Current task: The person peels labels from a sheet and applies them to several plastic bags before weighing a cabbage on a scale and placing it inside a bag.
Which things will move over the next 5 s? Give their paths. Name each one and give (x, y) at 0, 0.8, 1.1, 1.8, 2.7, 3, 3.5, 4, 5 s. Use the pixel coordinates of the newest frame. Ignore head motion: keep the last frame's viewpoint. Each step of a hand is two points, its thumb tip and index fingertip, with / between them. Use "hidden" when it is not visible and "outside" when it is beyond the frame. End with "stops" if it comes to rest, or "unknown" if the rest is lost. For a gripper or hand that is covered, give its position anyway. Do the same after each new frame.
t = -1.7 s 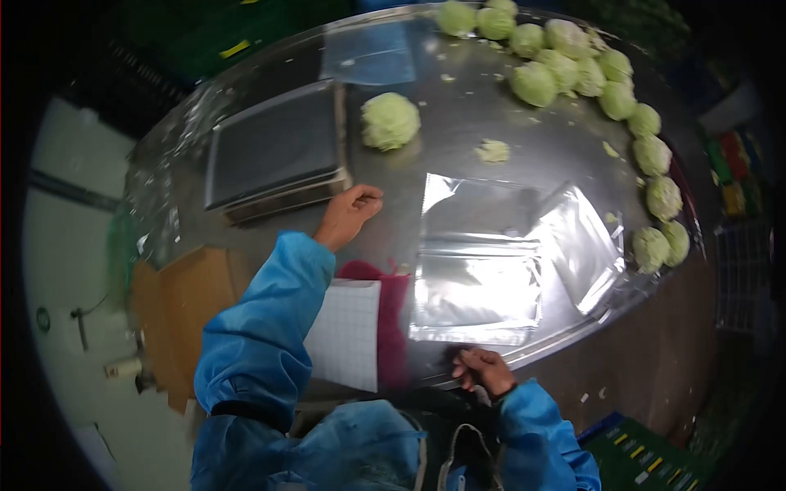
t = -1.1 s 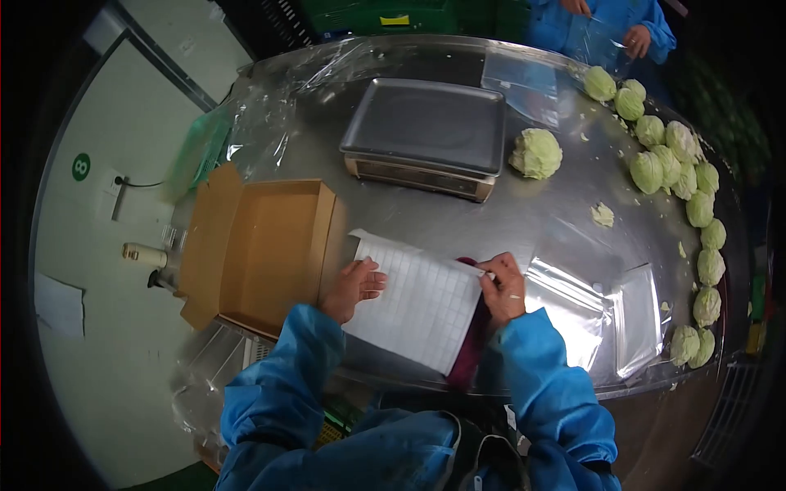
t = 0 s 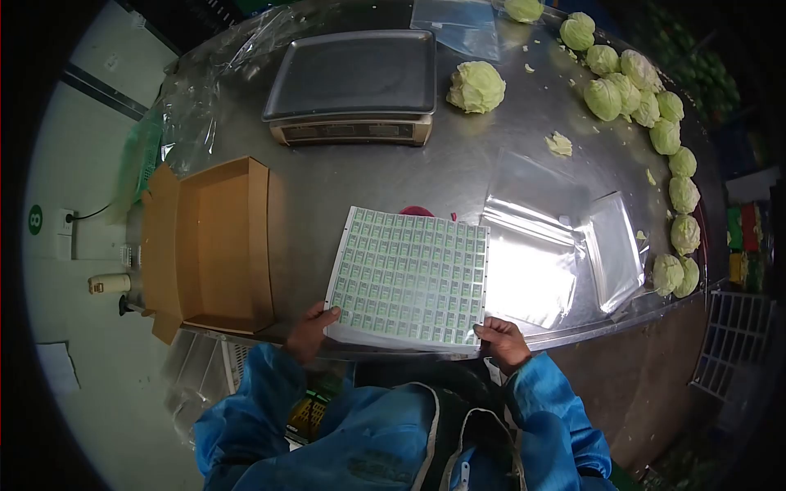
white sheet of green labels: (411, 280) (431, 307) (468, 344) (423, 332) (446, 307) (457, 315) (467, 325) (478, 316) (424, 326)
left hand: (338, 311)/(347, 306) (312, 277)/(292, 249) (393, 271)/(369, 229) (412, 278)/(403, 273) (386, 261)/(377, 257) (386, 260)/(379, 258) (370, 253)/(361, 249) (402, 265)/(398, 261) (436, 272)/(419, 267)
right hand: (477, 326)/(471, 324) (569, 334)/(576, 330) (559, 320)/(566, 289) (457, 327)/(462, 309) (521, 330)/(534, 296) (536, 320)/(543, 314) (563, 315)/(560, 325) (565, 322)/(567, 323) (444, 276)/(458, 250)

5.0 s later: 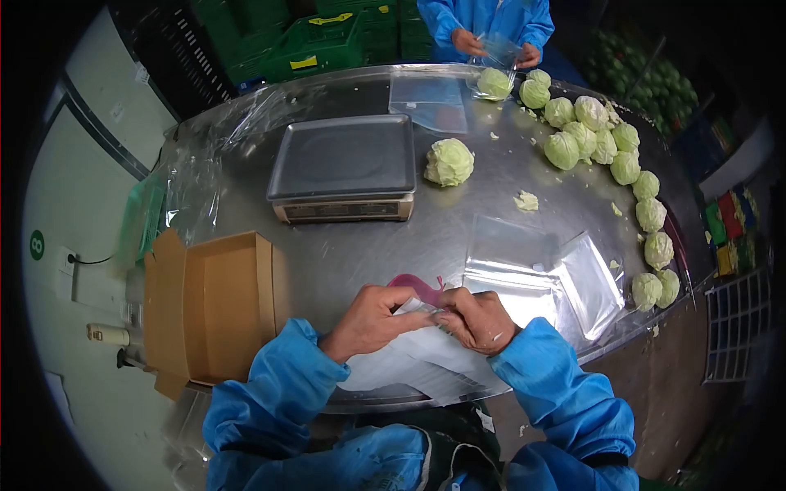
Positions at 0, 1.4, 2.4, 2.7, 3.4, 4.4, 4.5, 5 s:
white sheet of green labels: (424, 360) (425, 319) (419, 260) stops
bunch of small green labels: (436, 315) (492, 285) (569, 325) (534, 314) (568, 330) (543, 318) (540, 310) (560, 303)
clear plastic bag: (513, 295) (513, 295) (518, 314) (529, 246) (529, 246) hidden hidden hidden
clear plastic bag: hidden hidden hidden (503, 316) (506, 319) (517, 261) (518, 248) (518, 248)
left hand: (429, 317)/(415, 316) (418, 247)/(423, 258) (497, 309)/(496, 306) (493, 222)/(492, 205) (478, 320)/(479, 313) (492, 242)/(492, 242) (470, 209)/(466, 203) (484, 322)/(487, 312)
right hand: (436, 319)/(444, 298) (497, 270)/(497, 270) (573, 308)/(568, 316) (541, 299)/(537, 306) (573, 309)/(573, 311) (549, 305)/(547, 302) (546, 300)/(544, 297) (560, 290)/(564, 291)

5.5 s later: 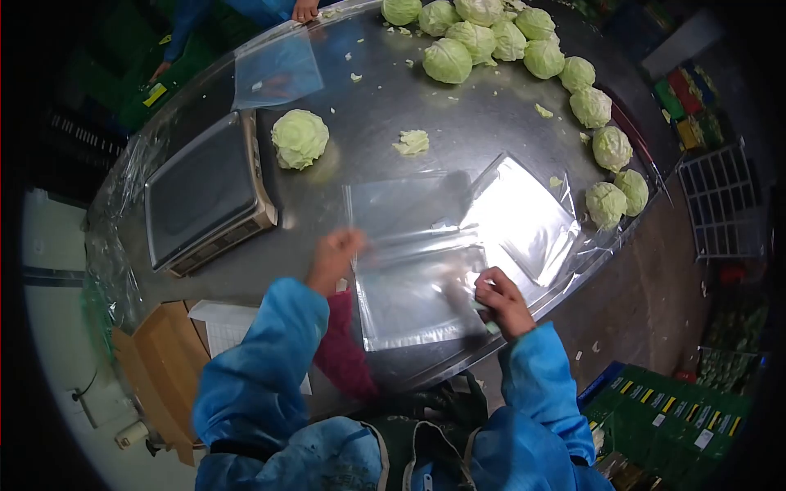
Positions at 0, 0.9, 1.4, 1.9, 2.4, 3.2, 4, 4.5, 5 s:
white sheet of green labels: (233, 329) (233, 329) (233, 329) (233, 329) (233, 329) (220, 370) (255, 380) (271, 400) (261, 402)
bunch of small green labels: (489, 319) (496, 303) (519, 327) hidden hidden hidden hidden hidden hidden
clear plastic bag: (415, 252) (407, 203) hidden hidden hidden hidden hidden hidden hidden
clear plastic bag: hidden (422, 277) (408, 208) hidden hidden hidden hidden hidden hidden
clear plastic bag: hidden hidden (427, 296) (408, 211) (408, 211) hidden hidden hidden hidden
left hand: (360, 237)/(361, 239) (387, 260)/(386, 263) (394, 306)/(395, 297) (331, 218)/(328, 212) (389, 275)/(385, 275) (219, 347)/(209, 333) (272, 352)/(266, 337) (260, 366)/(257, 355) (282, 358)/(279, 345)
right hand: (479, 290)/(478, 286) (480, 270)/(483, 271) (509, 291)/(510, 294) (460, 272)/(459, 261) (505, 247)/(511, 239) (285, 323)/(290, 333) (352, 350)/(359, 314) (380, 340)/(381, 341) (309, 348)/(290, 333)

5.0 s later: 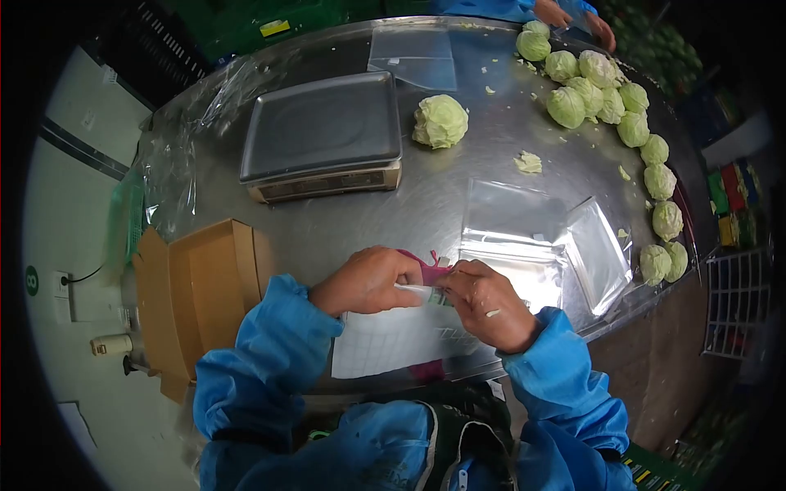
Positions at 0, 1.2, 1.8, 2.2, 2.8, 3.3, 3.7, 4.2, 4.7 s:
white sheet of green labels: (405, 336) (427, 252) stops
bunch of small green labels: (440, 296) (549, 275) (568, 318) (561, 321) (576, 285) hidden hidden hidden hidden
clear plastic bag: (516, 280) (516, 280) (520, 279) (524, 216) hidden hidden hidden hidden hidden
clear plastic bag: hidden hidden hidden (503, 294) (517, 224) (519, 217) hidden hidden hidden
clear plastic bag: hidden hidden hidden hidden (519, 289) (519, 289) (528, 218) (520, 216) hidden
left hand: (415, 302)/(411, 289) (483, 306)/(491, 295) (498, 258)/(496, 259) (491, 288)/(488, 288) (479, 204)/(476, 197) (490, 297)/(492, 289) (486, 174)/(484, 175) (478, 301)/(486, 289) (489, 278)/(487, 278)
right hand: (452, 297)/(440, 277) (548, 270)/(560, 273) (575, 313)/(572, 309) (565, 318)/(566, 314) (579, 285)/(581, 284) (530, 274)/(540, 261) (577, 272)/(577, 264) (544, 261)/(549, 249) (594, 307)/(592, 304)

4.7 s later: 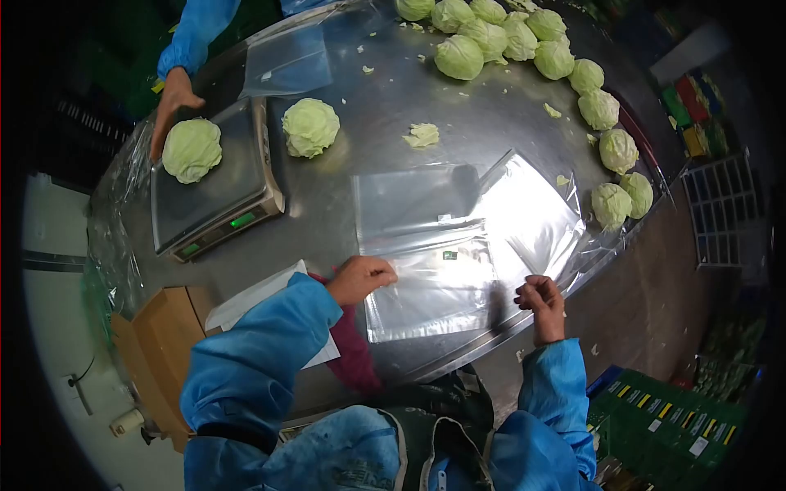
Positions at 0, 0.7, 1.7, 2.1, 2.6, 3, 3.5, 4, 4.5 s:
white sheet of green labels: (260, 304) (260, 304) (238, 344) (258, 358) (265, 392) (282, 396) (293, 383) (254, 317) (254, 317)
bunch of small green labels: hidden hidden hidden hidden hidden (288, 342) (287, 327) (451, 279) (483, 259)
clear plastic bag: (427, 286) (427, 266) hidden hidden hidden hidden hidden hidden hidden
left hand: (392, 282)/(392, 282) (396, 252)/(396, 252) (224, 313)/(216, 294) (257, 332)/(254, 318) (255, 353)/(254, 343) (278, 345)/(278, 336) (282, 315)/(290, 324) (266, 298)/(262, 283) (392, 310)/(400, 293)
right hand: (527, 287)/(526, 283) (429, 290)/(424, 297) (299, 306)/(307, 309) (325, 329)/(329, 292) (320, 332)/(323, 328) (302, 335)/(287, 318) (309, 332)/(294, 323) (457, 270)/(455, 274) (485, 249)/(491, 265)

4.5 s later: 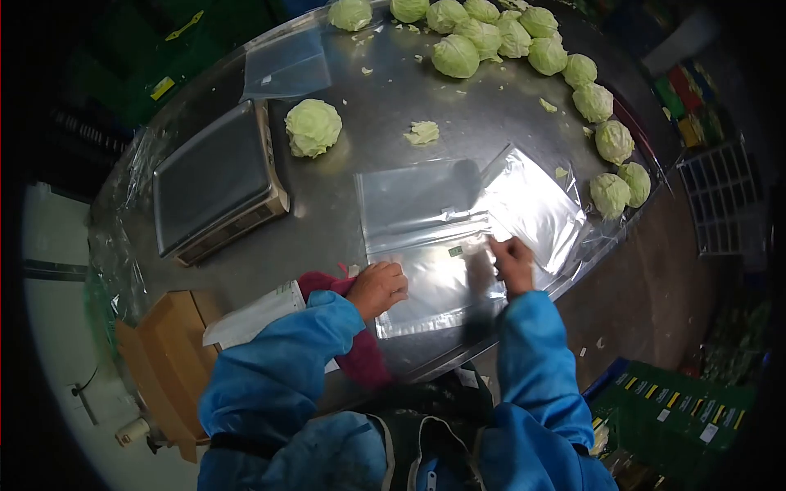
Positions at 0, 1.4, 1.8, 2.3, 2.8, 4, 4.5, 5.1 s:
white sheet of green labels: (263, 317) (263, 317) (263, 317) (263, 317) (263, 317) (263, 317) (263, 317) (269, 356)
bunch of small green labels: (489, 249) hidden (496, 263) (492, 275) hidden hidden hidden hidden
clear plastic bag: (432, 285) (417, 196) hidden hidden hidden hidden hidden hidden
clear plastic bag: hidden (431, 278) (431, 278) (430, 250) (418, 196) (418, 196) hidden hidden
left hand: (400, 305)/(407, 287) (404, 303)/(405, 294) (405, 271)/(403, 258) (383, 223)/(384, 224) (405, 302)/(404, 290) (392, 333)/(397, 324) (239, 303)/(230, 286) (269, 321)/(268, 315)
right hand: (490, 239)/(496, 255) (460, 241)/(475, 229) (501, 247)/(498, 242) (503, 272)/(500, 266) (452, 249)/(452, 237) (446, 253)/(443, 222) (359, 297)/(363, 307) (314, 325)/(314, 320)

